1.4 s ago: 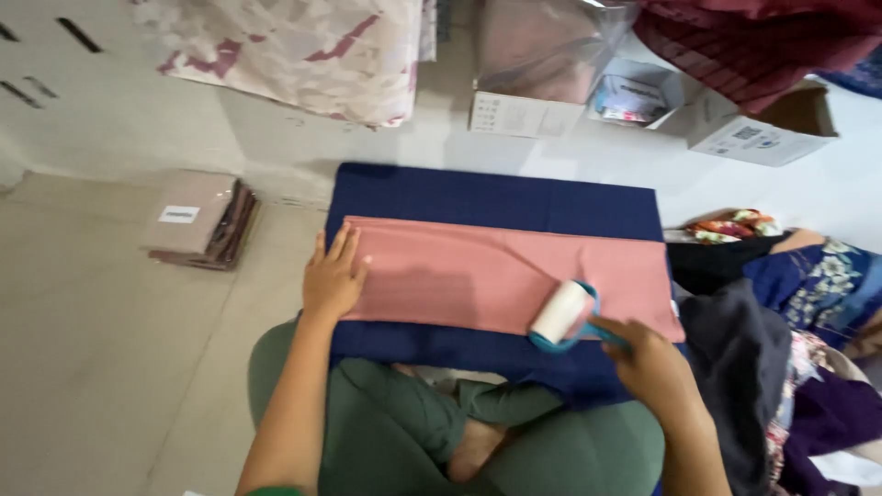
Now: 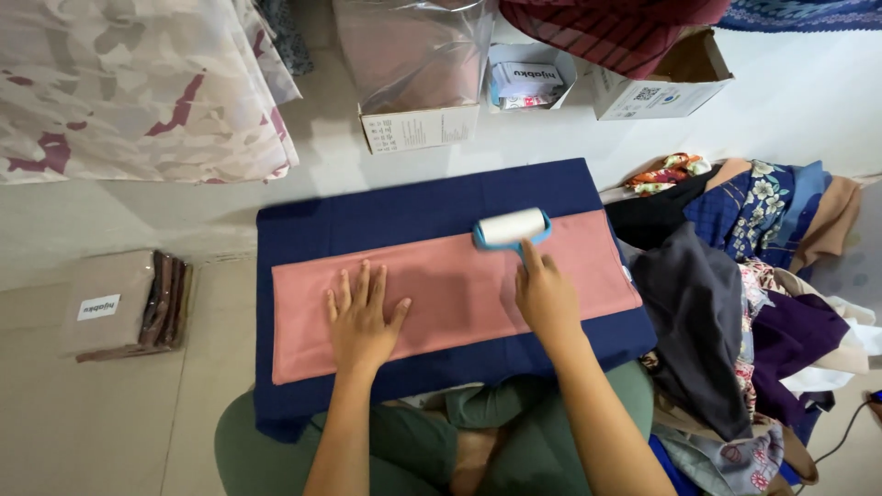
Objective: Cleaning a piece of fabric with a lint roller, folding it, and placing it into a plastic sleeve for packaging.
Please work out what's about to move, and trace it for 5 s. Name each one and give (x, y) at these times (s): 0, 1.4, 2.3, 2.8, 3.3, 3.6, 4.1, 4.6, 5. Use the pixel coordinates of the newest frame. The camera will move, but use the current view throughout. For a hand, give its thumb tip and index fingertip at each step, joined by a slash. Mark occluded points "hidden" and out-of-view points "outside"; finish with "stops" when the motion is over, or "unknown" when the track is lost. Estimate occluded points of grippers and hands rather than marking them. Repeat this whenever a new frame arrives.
pink fabric: (448, 293) (448, 293) (448, 293) (448, 293) (458, 301) (469, 309) (530, 254) (520, 269) (537, 274)
blue lint roller: (518, 240) (588, 243) (704, 61) (705, 100) stops
left hand: (408, 301)/(381, 268) (407, 303)/(381, 267) (283, 338)/(239, 319) (293, 328)/(291, 330) (304, 338)/(290, 296) (338, 315)/(314, 251) (604, 247)/(583, 191) (620, 291)/(617, 235) (519, 286)/(514, 261)
right hand: (523, 268)/(525, 242) (589, 275)/(593, 246) (716, 98)/(721, 67) unknown

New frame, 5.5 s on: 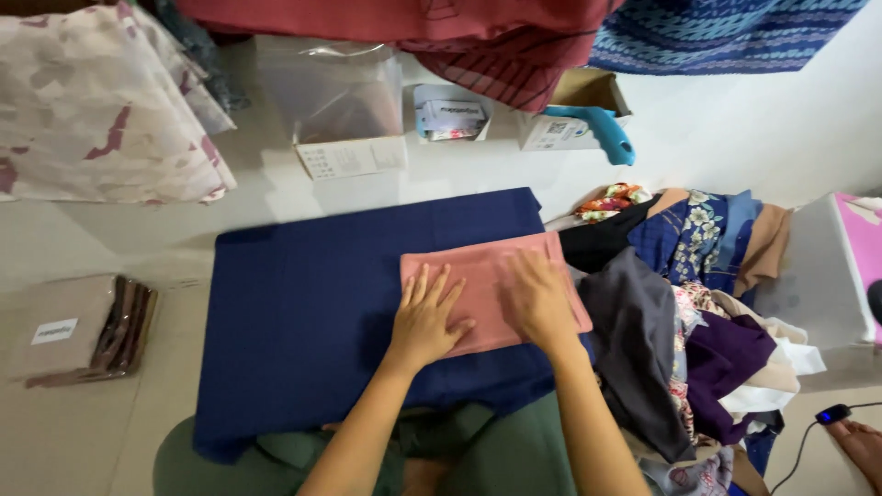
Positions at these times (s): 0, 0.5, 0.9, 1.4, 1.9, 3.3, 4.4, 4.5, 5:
pink fabric: (489, 295) (489, 295) (503, 294) (488, 285) (388, 262) (380, 313) stops
blue lint roller: (595, 124) (595, 124) (595, 124) (595, 124) (595, 124) (595, 124) (413, 333) (394, 354) (346, 275)
left hand: (472, 324)/(462, 281) (456, 314)/(444, 283) (442, 343)/(413, 332) (410, 284)/(405, 271) (325, 191)/(318, 175) (390, 329)/(361, 295) (376, 376)/(333, 326) stops
right hand: (515, 284)/(518, 253) (527, 266)/(552, 229) (423, 279)/(408, 256) (501, 223)/(501, 206) (456, 182)/(457, 162) (415, 288)/(429, 255) unknown

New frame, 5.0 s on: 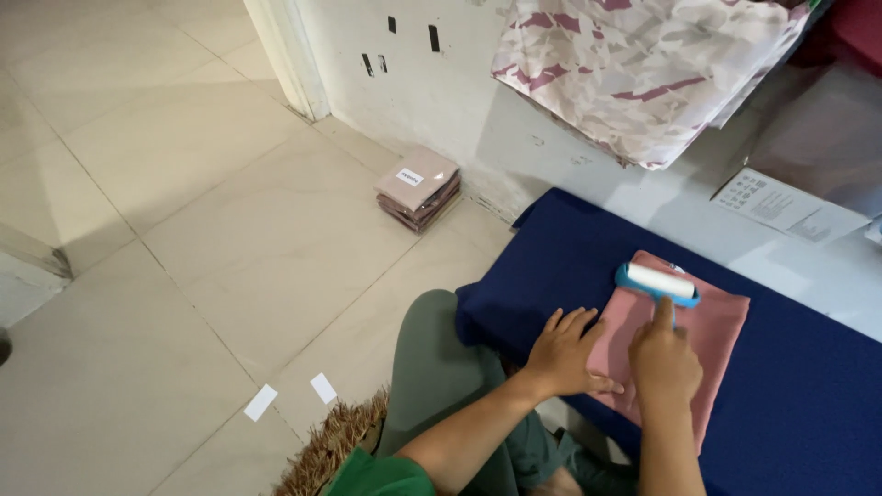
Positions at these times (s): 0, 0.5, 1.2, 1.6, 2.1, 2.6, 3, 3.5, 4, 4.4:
blue lint roller: (659, 293) (656, 344) (678, 420) (691, 301) (682, 437) (742, 311) (715, 426) (669, 420) outside outside
left hand: (616, 390)/(605, 321) (623, 395)/(604, 312) (618, 378)/(611, 324) (614, 389)/(607, 323) (618, 392)/(610, 325) (617, 389)/(609, 325) (612, 369)/(613, 325) (593, 355)/(609, 327) (596, 358)/(609, 328) (602, 358)/(618, 330)
right hand: (654, 329)/(666, 300) (650, 387)/(667, 351) (675, 471)/(690, 443) (679, 342)/(696, 312) outside/(688, 463) (725, 357)/(750, 322) (698, 491)/(732, 458) (714, 471)/(696, 432) outside outside

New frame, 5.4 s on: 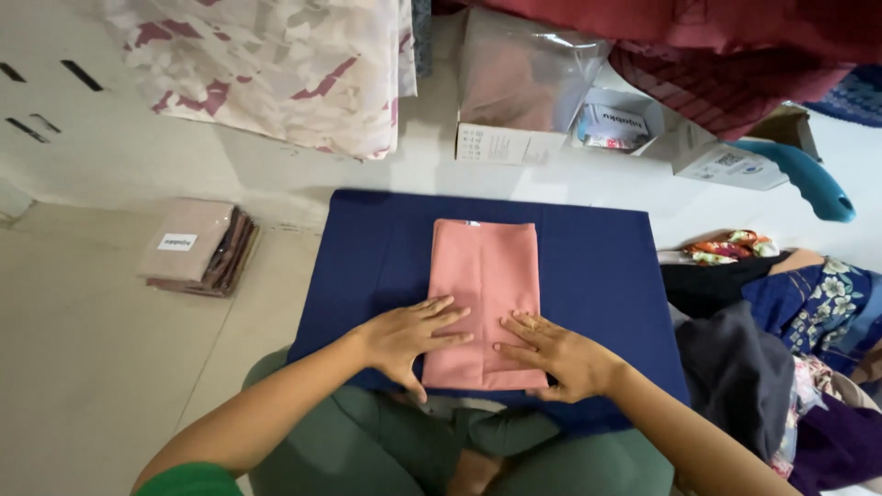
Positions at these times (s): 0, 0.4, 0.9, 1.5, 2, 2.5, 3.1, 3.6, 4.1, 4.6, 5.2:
pink fabric: (484, 303) (488, 269) (487, 256) (486, 258) (489, 309) (489, 303) (488, 293) (483, 296) (502, 317) (580, 307) (578, 308)
left hand: (419, 407)/(468, 338) (433, 272)/(451, 285) (445, 221)/(437, 230) (460, 225)/(437, 230) (447, 330)/(451, 317) (453, 296)/(439, 296) (455, 273)/(439, 272) (455, 273)/(438, 278) (496, 245)/(482, 238) (573, 83)/(569, 24) outside
right hand: (523, 397)/(495, 349) (546, 256)/(539, 287) (529, 229)/(535, 237) (515, 234)/(536, 235) (531, 336)/(528, 328) (535, 292)/(541, 311) (527, 260)/(541, 265) (466, 286)/(467, 251) (490, 315)/(482, 272) (587, 300)/(595, 268) (584, 304)/(593, 270)

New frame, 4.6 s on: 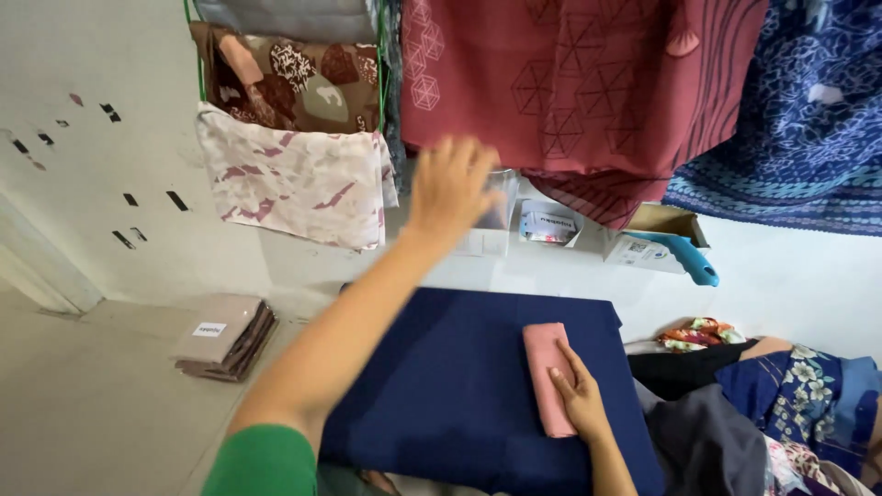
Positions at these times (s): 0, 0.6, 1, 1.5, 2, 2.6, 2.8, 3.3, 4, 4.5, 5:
clear plastic sleeve: hidden (457, 172) (459, 191) (414, 337) (415, 349) (441, 367) (445, 369) (444, 371) (442, 370) (426, 308) (408, 363)
left hand: (501, 191)/(489, 157) (446, 126)/(441, 127) (455, 139)/(442, 148) (384, 378)/(384, 382) (455, 387)/(467, 386) (473, 386)/(483, 396) (479, 364)/(481, 356) (480, 373)/(479, 372) (439, 340)/(438, 324) (433, 311)/(428, 316) (401, 408)/(399, 398)

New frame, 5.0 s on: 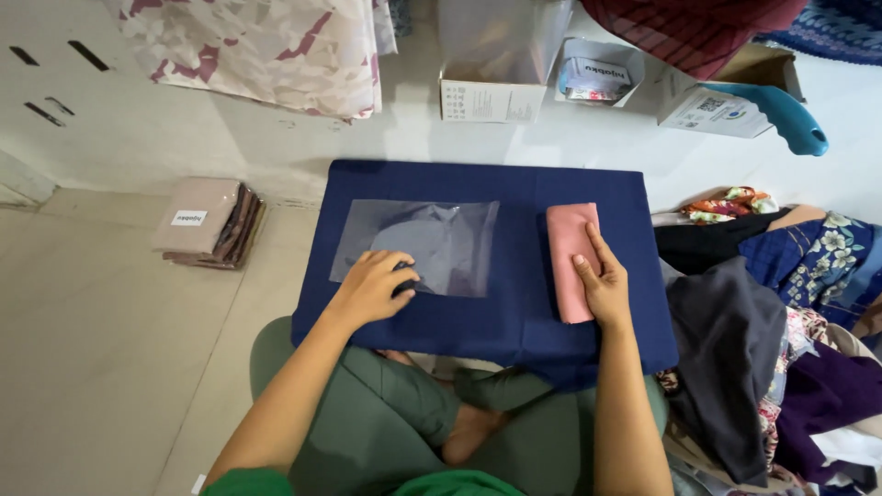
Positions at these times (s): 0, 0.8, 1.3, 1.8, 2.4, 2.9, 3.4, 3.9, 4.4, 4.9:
pink fabric: (575, 262) (534, 287) (520, 294) (498, 287) (483, 274) (491, 279) (495, 289) (497, 285) (477, 273) (446, 254)
clear plastic sleeve: (416, 247) (425, 249) (434, 250) (430, 237) (427, 242) (430, 245) (428, 244) (437, 247) stops
left hand: (413, 293)/(410, 283) (468, 251)/(467, 251) (478, 249)/(479, 246) (451, 243)/(452, 235) (436, 253)/(442, 254) (396, 266)/(389, 268) (488, 269)/(491, 240) (490, 280)/(498, 244) (492, 281)/(496, 241) (489, 279)/(491, 239)
right hand: (576, 257)/(589, 224) (529, 287)/(518, 258) (511, 287)/(492, 263) (494, 284)/(490, 244) (484, 280)/(466, 234) (486, 337)/(483, 279) (482, 347)/(476, 305) (493, 333)/(481, 294) (488, 324)/(474, 290) (477, 308)/(470, 297)

